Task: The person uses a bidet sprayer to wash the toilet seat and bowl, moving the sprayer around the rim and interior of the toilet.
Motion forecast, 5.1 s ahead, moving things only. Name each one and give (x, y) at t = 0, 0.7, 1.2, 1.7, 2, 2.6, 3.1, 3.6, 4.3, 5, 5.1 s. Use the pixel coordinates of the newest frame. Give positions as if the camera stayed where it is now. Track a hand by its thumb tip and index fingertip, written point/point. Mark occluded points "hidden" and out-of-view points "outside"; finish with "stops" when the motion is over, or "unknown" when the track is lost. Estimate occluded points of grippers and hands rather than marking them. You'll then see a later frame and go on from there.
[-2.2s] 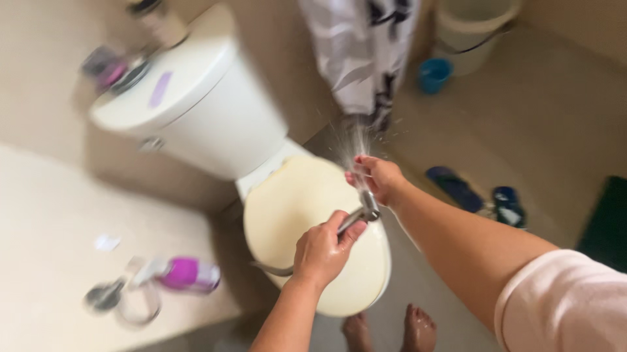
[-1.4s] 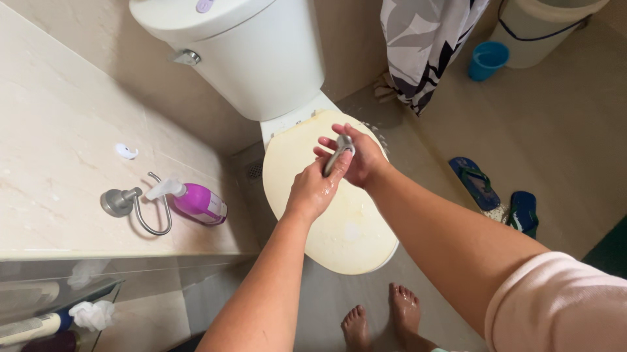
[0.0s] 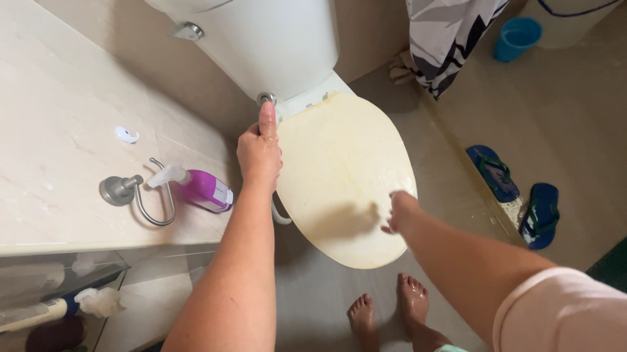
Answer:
chrome bidet sprayer: (265, 106) (332, 104) (311, 118) (275, 140) (299, 149) (246, 153) (246, 15) outside outside outside outside
cream toilet lid: (344, 180) (344, 180) (344, 180) (346, 180) (334, 183) (286, 118) (267, 47) (278, 31) (277, 39) stops
left hand: (268, 103)/(277, 141) (342, 110)/(327, 138) (322, 116)/(310, 149) (279, 139)/(280, 159) (297, 150)/(295, 183) (230, 174)/(258, 177) (239, 19)/(256, 73) outside/(220, 19) outside outside outside/(295, 12)
right hand: (391, 196)/(394, 200) (393, 229)/(393, 234) (392, 231)/(392, 237) (408, 244)/(408, 247) (413, 225)/(411, 227) (357, 82)/(352, 93) outside/(299, 2) outside (305, 7)/(306, 17) outside outside/(285, 3)

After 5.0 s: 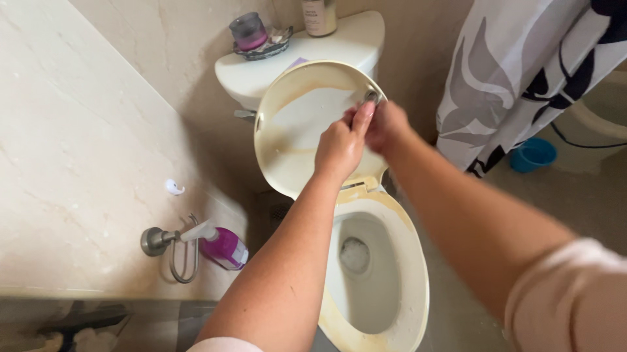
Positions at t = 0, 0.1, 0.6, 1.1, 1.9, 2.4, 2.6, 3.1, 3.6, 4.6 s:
chrome bidet sprayer: (368, 103) (358, 117) (287, 179) (307, 222) (408, 310) outside outside (325, 346) (305, 300) outside
left hand: (368, 104)/(365, 120) (360, 117)/(354, 134) (289, 197)/(298, 197) (299, 229)/(308, 233) (401, 319)/(399, 314) outside outside outside/(321, 346) (313, 320)/(312, 312) outside
right hand: (372, 101)/(360, 102) (375, 112)/(345, 122) (293, 187)/(285, 211) (308, 216)/(293, 236) (418, 316)/(386, 309) outside (366, 351)/outside (326, 347)/outside (302, 301)/(305, 319) outside

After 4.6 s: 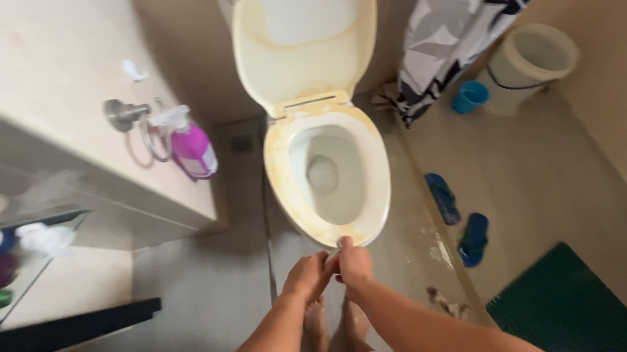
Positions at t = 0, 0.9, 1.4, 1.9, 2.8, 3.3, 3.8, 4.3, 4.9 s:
chrome bidet sprayer: (336, 251) (378, 185) (327, 234) (403, 213) (357, 149) (323, 199) (399, 172) (395, 154) (397, 37)
stained toilet seat ring: (328, 174) (328, 174) (328, 174) (328, 174) (328, 174) (328, 174) (328, 174) (348, 166) (326, 80)
left hand: (339, 255)/(330, 267) (377, 195)/(364, 198) (331, 247)/(322, 253) (404, 221)/(386, 217) (362, 154)/(341, 170) (327, 198)/(316, 217) (402, 170)/(390, 191) (396, 156)/(379, 180) (402, 44)/(376, 84)
right hand: (346, 238)/(332, 262) (395, 177)/(375, 192) (335, 220)/(327, 245) (424, 203)/(402, 218) (381, 159)/(373, 167) (363, 178)/(362, 183) (386, 191)/(387, 204) (398, 208)/(399, 217) (403, 35)/(395, 39)

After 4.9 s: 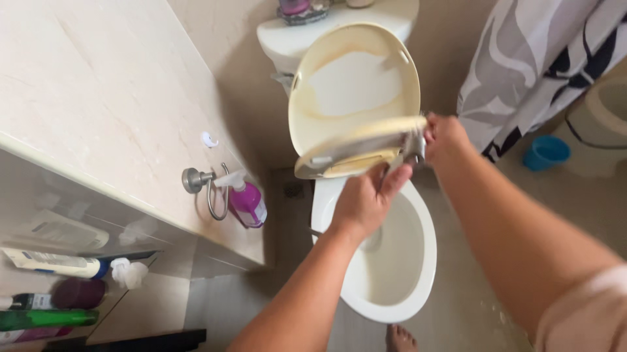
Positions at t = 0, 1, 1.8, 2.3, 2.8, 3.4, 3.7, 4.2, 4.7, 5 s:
chrome bidet sprayer: (409, 154) (340, 55) (307, 109) (380, 124) (395, 205) (340, 233) (335, 248) (342, 296) (431, 333) (416, 337)
stained toilet seat ring: (362, 147) (356, 99) (352, 112) stops
left hand: (408, 169)/(392, 187) (345, 56)/(346, 94) (308, 118)/(315, 139) (374, 131)/(368, 154) (400, 212)/(382, 227) (345, 243)/(341, 259) (339, 261)/(329, 269) (339, 305)/(336, 318) (430, 343)/(414, 339) (410, 346)/(399, 343)
right hand: (434, 118)/(427, 119) (401, 49)/(390, 54) (334, 95)/(328, 99) (372, 161)/(356, 161) (396, 219)/(380, 226) (358, 247)/(335, 248) (351, 256)/(332, 275) (357, 295)/(333, 305) (460, 332)/(423, 341) (438, 333)/(407, 346)

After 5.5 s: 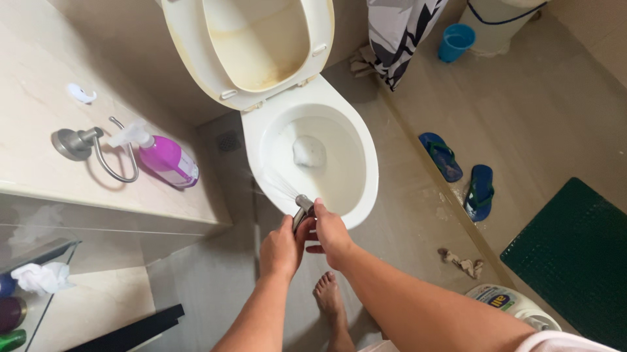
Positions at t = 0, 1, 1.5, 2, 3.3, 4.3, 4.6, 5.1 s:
chrome bidet sprayer: (303, 209) (382, 201) (367, 165) (295, 185) (277, 131) (327, 170) (326, 148) (321, 150)
left hand: (309, 220)/(296, 228) (384, 203)/(373, 216) (372, 173)/(350, 188) (297, 188)/(301, 208) (274, 129)/(289, 152) (322, 166)/(335, 183) (318, 150)/(338, 159) (313, 149)/(333, 160)
right hand: (320, 201)/(306, 221) (393, 200)/(370, 202) (372, 184)/(351, 189) (318, 190)/(304, 198) (315, 150)/(303, 157) (325, 161)/(324, 180) (326, 147)/(324, 153) (320, 151)/(322, 155)

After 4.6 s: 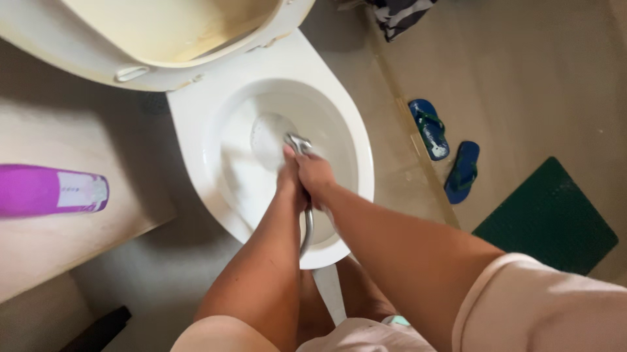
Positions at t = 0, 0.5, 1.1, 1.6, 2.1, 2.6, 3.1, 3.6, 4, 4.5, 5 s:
chrome bidet sprayer: (299, 150) (293, 155) (287, 139) (320, 176) (309, 145) (322, 109) (316, 86) (115, 177) (129, 304) outside outside
left hand: (288, 150)/(313, 162) (281, 152)/(307, 165) (280, 144)/(281, 156) (310, 194)/(307, 190) (296, 187)/(300, 162) (328, 119)/(308, 139) (323, 88)/(311, 135) (94, 205)/(149, 210) (111, 342)/(141, 314) outside outside/(387, 338)
right hand: (299, 154)/(296, 156) (291, 162)/(293, 161) (306, 127)/(286, 149) (346, 160)/(316, 187) (334, 122)/(308, 164) (346, 43)/(335, 99) (346, 51)/(295, 81) (233, 166)/(208, 170) (213, 240)/(195, 242) (348, 251)/(334, 250) (386, 233)/(376, 228)

